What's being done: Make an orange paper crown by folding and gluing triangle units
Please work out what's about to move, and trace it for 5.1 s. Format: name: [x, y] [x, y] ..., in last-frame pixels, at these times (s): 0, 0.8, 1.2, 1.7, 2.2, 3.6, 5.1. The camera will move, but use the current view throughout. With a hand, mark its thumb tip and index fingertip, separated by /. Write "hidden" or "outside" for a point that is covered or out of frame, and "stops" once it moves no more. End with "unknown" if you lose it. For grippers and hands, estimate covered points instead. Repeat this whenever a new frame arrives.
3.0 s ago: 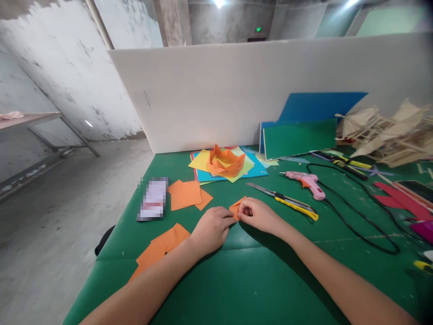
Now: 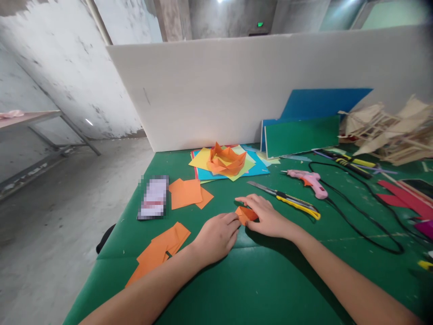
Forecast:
right hand: [250, 221]/[236, 202] [245, 215]/[238, 206] [246, 208]/[243, 210] [247, 212]/[249, 215] [247, 213]/[242, 217] stops

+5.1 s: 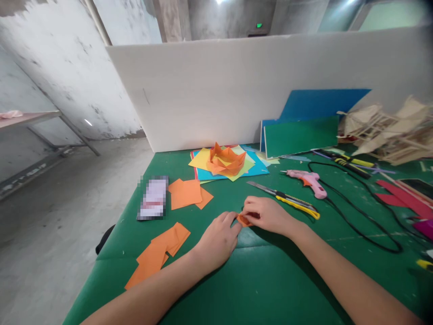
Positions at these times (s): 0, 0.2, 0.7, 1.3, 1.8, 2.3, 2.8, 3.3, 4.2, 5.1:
left hand: [236, 233]/[241, 231] [237, 233]/[241, 231] [237, 233]/[239, 232] [236, 232]/[241, 229] [237, 230]/[242, 228] [236, 230]/[242, 228] [237, 229]/[242, 228] [237, 232]/[239, 231] [237, 232]/[238, 231] [237, 229]/[240, 222]
right hand: [247, 215]/[244, 219] [246, 215]/[245, 220] [247, 215]/[246, 221] [248, 215]/[249, 222] [248, 213]/[246, 221] [247, 215]/[240, 219] [247, 215]/[240, 219] [247, 215]/[240, 218] [263, 210]/[249, 218] [250, 223]/[248, 223]

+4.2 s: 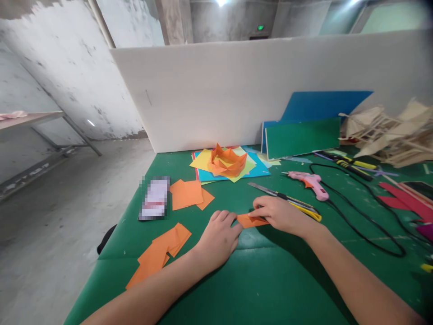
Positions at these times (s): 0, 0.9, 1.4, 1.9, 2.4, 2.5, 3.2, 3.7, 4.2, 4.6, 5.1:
folded orange paper unit: [250, 220] [247, 220] [243, 216] stops
left hand: [238, 233]/[239, 232] [238, 230]/[242, 223] [242, 225]/[238, 225] [244, 227]/[240, 226] [242, 221]/[240, 223] [242, 221]/[240, 223] [241, 220]/[239, 222] [242, 221]/[241, 221] [233, 220]/[241, 223] [229, 223]/[237, 229] [230, 226]/[241, 227]
right hand: [264, 212]/[251, 219] [251, 225]/[249, 225] [249, 220]/[245, 224] [247, 220]/[246, 223] [244, 216]/[246, 220] [243, 216]/[245, 220] [245, 215]/[242, 217] [245, 214]/[247, 213] [246, 214]/[247, 212] [245, 214]/[246, 213] [245, 214]/[245, 215]

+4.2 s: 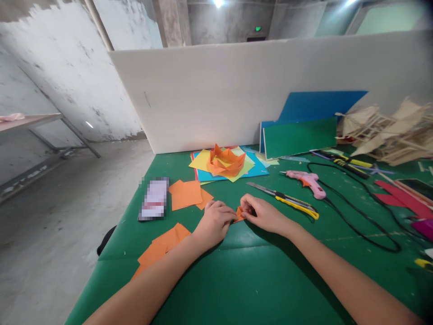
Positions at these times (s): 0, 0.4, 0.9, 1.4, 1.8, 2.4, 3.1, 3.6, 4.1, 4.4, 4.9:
folded orange paper unit: [239, 214] [239, 215] [241, 213] [241, 215] [241, 212] [242, 212] [241, 215] [241, 216] [236, 221] stops
left hand: [232, 219]/[240, 222] [228, 222]/[236, 228] [229, 225]/[240, 226] [229, 224]/[241, 226] [227, 224]/[239, 226] [226, 223]/[240, 226] [235, 220]/[233, 214] [236, 210]/[232, 213] [231, 210]/[228, 208] [232, 211]/[232, 210] [234, 213]/[230, 209]
right hand: [244, 213]/[246, 211] [244, 214]/[245, 212] [244, 213]/[244, 214] [245, 211]/[244, 212] [240, 216]/[243, 212] [248, 209]/[244, 206] [240, 217]/[243, 217] [234, 213]/[241, 216] [234, 214]/[239, 220] stops

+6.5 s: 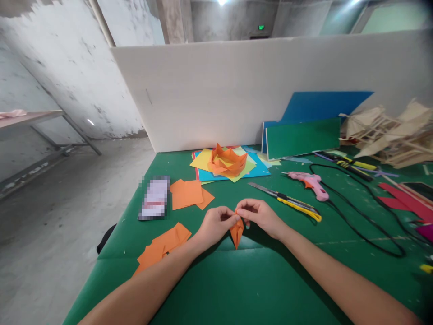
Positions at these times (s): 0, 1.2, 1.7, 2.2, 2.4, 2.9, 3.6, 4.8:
folded orange paper unit: [237, 229] [238, 217] [238, 218] [242, 221] [246, 219] [247, 221] [244, 221] [242, 222]
left hand: [239, 216]/[235, 223] [236, 207]/[233, 214] [237, 209]/[230, 216] [236, 211]/[229, 216] [235, 216]/[234, 214] [240, 230]/[245, 227] [239, 229]/[243, 228] [235, 230]/[238, 227]
right hand: [238, 211]/[239, 214] [238, 208]/[243, 214] [237, 209]/[243, 214] [237, 214]/[238, 215] [243, 212]/[242, 215] [246, 215]/[245, 219] [245, 216]/[244, 222] [242, 218]/[246, 226]

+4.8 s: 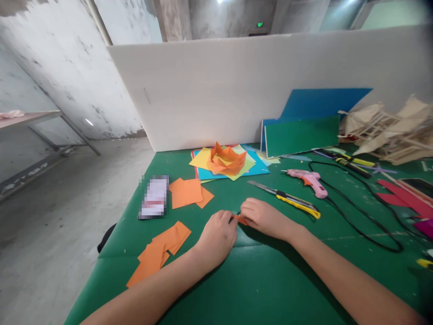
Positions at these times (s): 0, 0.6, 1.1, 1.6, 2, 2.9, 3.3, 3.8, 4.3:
right hand: [241, 216]/[245, 223] [240, 217]/[247, 224] [240, 218]/[247, 225] [246, 216]/[246, 224] [250, 215]/[248, 224] [254, 220]/[246, 220] [248, 219]/[241, 223] [245, 219]/[242, 222] [242, 216]/[244, 219]

